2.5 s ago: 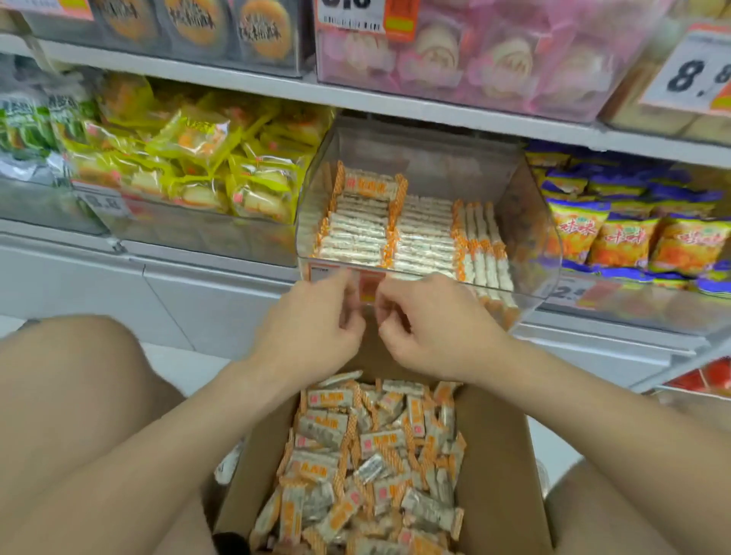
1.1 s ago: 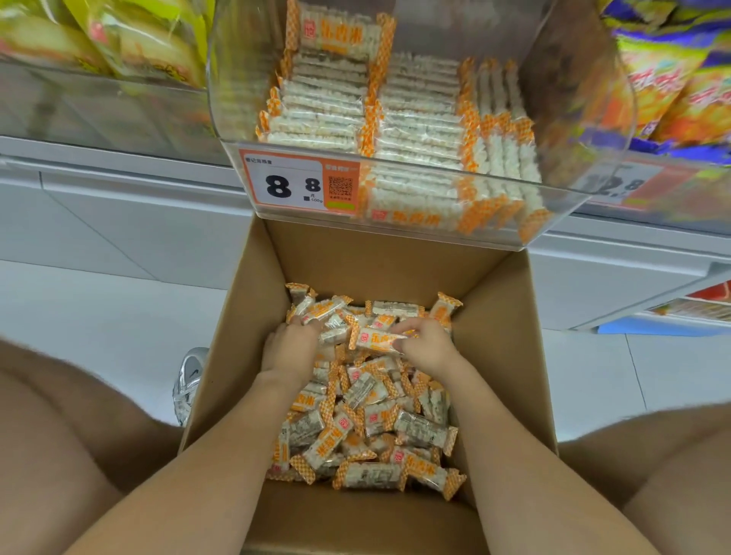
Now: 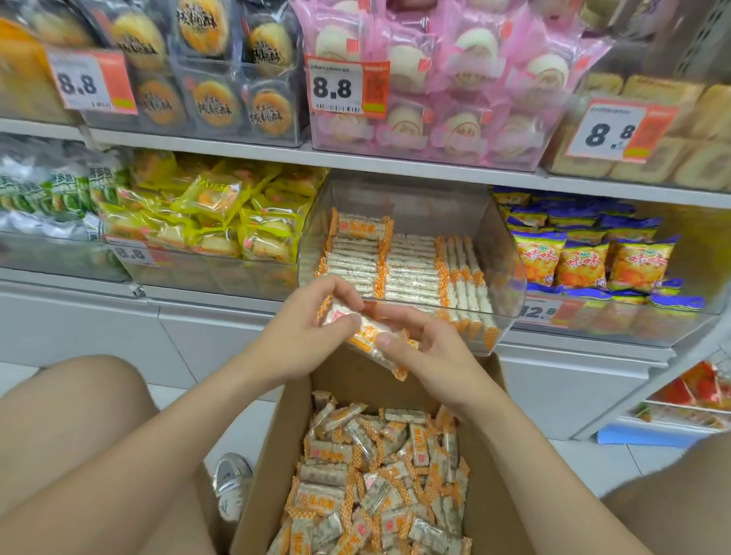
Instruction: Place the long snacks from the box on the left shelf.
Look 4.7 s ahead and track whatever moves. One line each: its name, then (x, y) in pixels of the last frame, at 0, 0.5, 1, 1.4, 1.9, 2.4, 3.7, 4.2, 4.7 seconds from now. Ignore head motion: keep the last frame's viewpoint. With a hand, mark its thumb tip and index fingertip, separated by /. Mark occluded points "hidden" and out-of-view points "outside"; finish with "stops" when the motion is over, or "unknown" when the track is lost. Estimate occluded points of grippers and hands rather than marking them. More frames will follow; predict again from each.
bunch of orange-and-white snack bars: (363, 333) (370, 240) (356, 235) (350, 235) (355, 239) stops
bunch of orange-and-white snack bars: hidden hidden hidden hidden hidden hidden (384, 400) (363, 382) (389, 237)
left hand: (358, 316)/(360, 305) (302, 265)/(297, 235) (306, 265)/(303, 242) (303, 266)/(302, 243) (323, 383)/(323, 378) (325, 441)/(337, 409) (377, 412)/(380, 394) (349, 375)/(364, 355) (313, 263)/(308, 235)
right hand: (378, 332)/(374, 311) (379, 243)/(386, 225) (374, 248)/(359, 215) (365, 240)/(366, 214) (360, 360)/(347, 365) (402, 440)/(398, 436) (368, 433)/(387, 393) (382, 392)/(374, 373) (394, 254)/(401, 227)

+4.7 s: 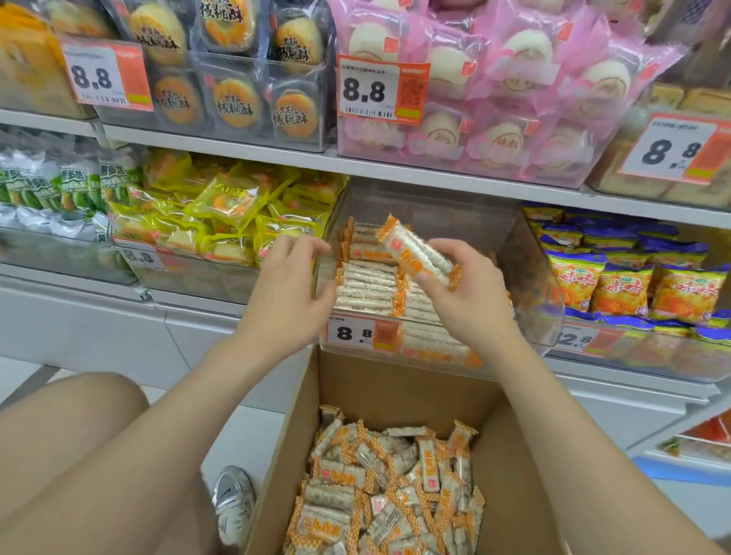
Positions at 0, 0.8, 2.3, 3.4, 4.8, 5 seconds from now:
bunch of orange-and-white snack bars: (417, 253) (368, 258) (375, 261) (375, 261) hidden hidden
bunch of orange-and-white snack bars: hidden hidden hidden (409, 413) (376, 276) (367, 270)
left hand: (333, 278)/(329, 247) (322, 291)/(325, 255) (306, 539)/(312, 540) (406, 408)/(406, 405) (322, 278)/(320, 242) (317, 282)/(319, 248)
right hand: (421, 272)/(430, 243) (387, 267)/(383, 228) outside/(359, 536) (422, 402)/(419, 399) (399, 282)/(391, 260) (396, 273)/(382, 246)

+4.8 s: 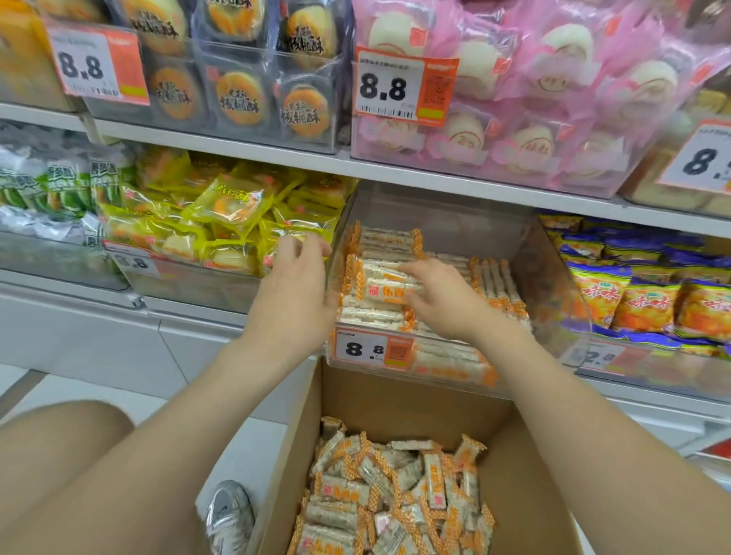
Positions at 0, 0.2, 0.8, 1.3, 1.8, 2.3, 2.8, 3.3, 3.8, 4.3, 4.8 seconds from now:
bunch of orange-and-white snack bars: (386, 285) (375, 278) (371, 279) (377, 279) stops
bunch of orange-and-white snack bars: hidden hidden hidden hidden hidden hidden hidden (418, 499) (441, 449) (422, 406) (401, 345)
left hand: (331, 290)/(330, 251) (326, 294)/(329, 258) (327, 297)/(330, 255) (333, 295)/(330, 258) (387, 359)/(382, 353) (366, 503)/(381, 510) (329, 525)/(345, 494) (384, 479)/(375, 471) (401, 475)/(409, 452) (412, 466)/(422, 401) (412, 351)/(417, 318)
right hand: (412, 293)/(403, 269) (408, 283)/(393, 254) (386, 288)/(405, 254) (397, 285)/(409, 252) (442, 351)/(426, 354) (460, 541)/outside outside/(433, 554) (417, 481)/(418, 489) (470, 431)/(450, 415) (479, 406)/(488, 377) (445, 364)/(426, 325)

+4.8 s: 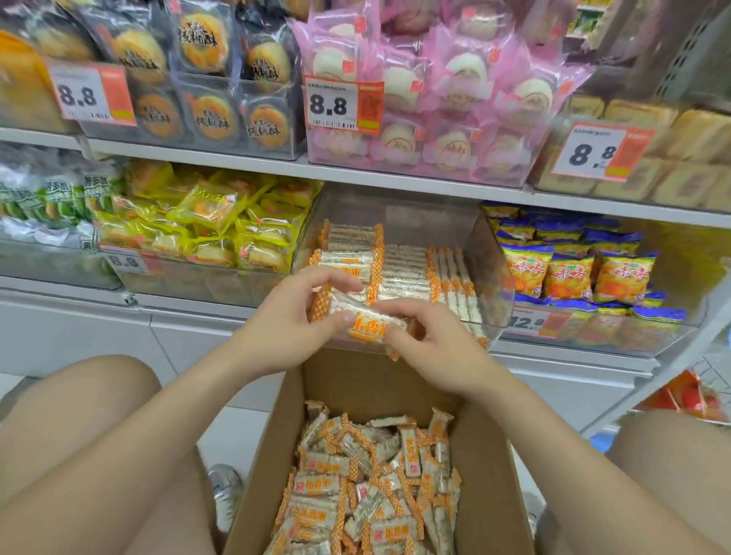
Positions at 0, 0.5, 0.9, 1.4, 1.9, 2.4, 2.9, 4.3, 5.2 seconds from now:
bunch of orange-and-white snack bars: (362, 320) (345, 276) (340, 268) (347, 276) (347, 279) (337, 282) (337, 282) (337, 282) hidden
bunch of orange-and-white snack bars: hidden hidden hidden hidden hidden hidden hidden (372, 350) (337, 292)
left hand: (356, 313)/(361, 287) (303, 281)/(303, 247) (343, 288)/(341, 296) (347, 286)/(342, 292) (344, 278)/(347, 280) (325, 463)/(327, 467) (308, 554)/(308, 533) (372, 344)/(355, 318) (286, 287)/(282, 269)
right hand: (387, 324)/(372, 295) (362, 281)/(358, 262) (354, 279)/(363, 253) (365, 254)/(368, 238) (390, 254)/(381, 252) (403, 426)/(406, 440) outside (381, 372)/(381, 343) (352, 303)/(364, 286)

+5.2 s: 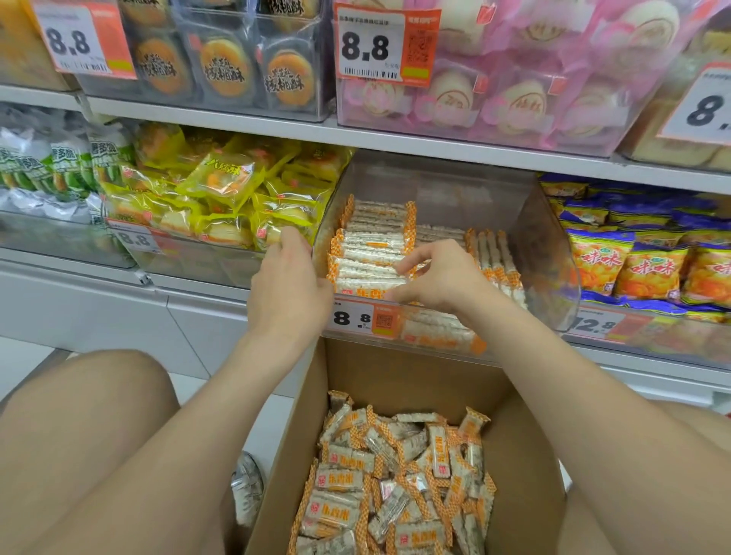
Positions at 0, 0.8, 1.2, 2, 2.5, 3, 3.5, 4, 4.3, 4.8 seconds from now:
bunch of orange-and-white snack bars: hidden hidden hidden hidden (395, 465) (412, 402) (435, 286) (394, 284) (376, 282) (362, 288)
left hand: (309, 275)/(304, 254) (337, 306)/(350, 286) (370, 497)/(371, 501) (325, 523)/(331, 517) (365, 468)/(375, 454) (397, 396)/(409, 378) (357, 304)/(370, 261) (342, 300)/(361, 251) (331, 280)/(322, 240) (329, 294)/(330, 250)
right hand: (384, 296)/(399, 275) (425, 280)/(411, 277) (432, 481)/(428, 491) (436, 540)/(411, 529) (420, 468)/(413, 445) (416, 426)/(415, 396) (450, 300)/(437, 264) (417, 295)/(400, 266) (407, 282)/(390, 270) (424, 238)/(410, 238)

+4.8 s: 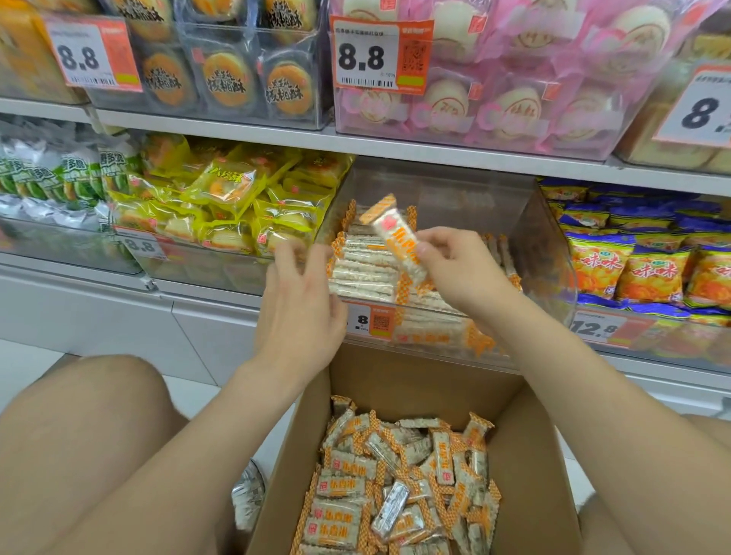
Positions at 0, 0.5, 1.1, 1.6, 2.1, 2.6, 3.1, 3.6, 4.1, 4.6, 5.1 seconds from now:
single orange-and-white snack bar: (399, 239) (428, 270) (455, 270) (441, 226) (440, 223) (449, 224) stops
bunch of orange-and-white snack bars: hidden hidden hidden hidden hidden hidden hidden hidden (426, 441) (426, 429) (444, 320)
left hand: (327, 298)/(328, 255) (365, 313)/(374, 284) (435, 290)/(429, 262) (428, 260)/(417, 257) (430, 264)/(425, 240) (429, 292)/(423, 296) (393, 434)/(406, 435) (359, 477)/(360, 447) (384, 454)/(382, 449) (428, 441)/(429, 429) (440, 326)/(441, 280)
right hand: (422, 243)/(408, 243) (455, 282)/(453, 286) (473, 259)/(485, 257) (474, 240)/(465, 218) (471, 243)/(462, 221) (475, 274)/(455, 274) (468, 444)/(469, 448) (470, 462)/(467, 443) (454, 434)/(443, 403) (441, 433)/(434, 419) (464, 331)/(453, 291)

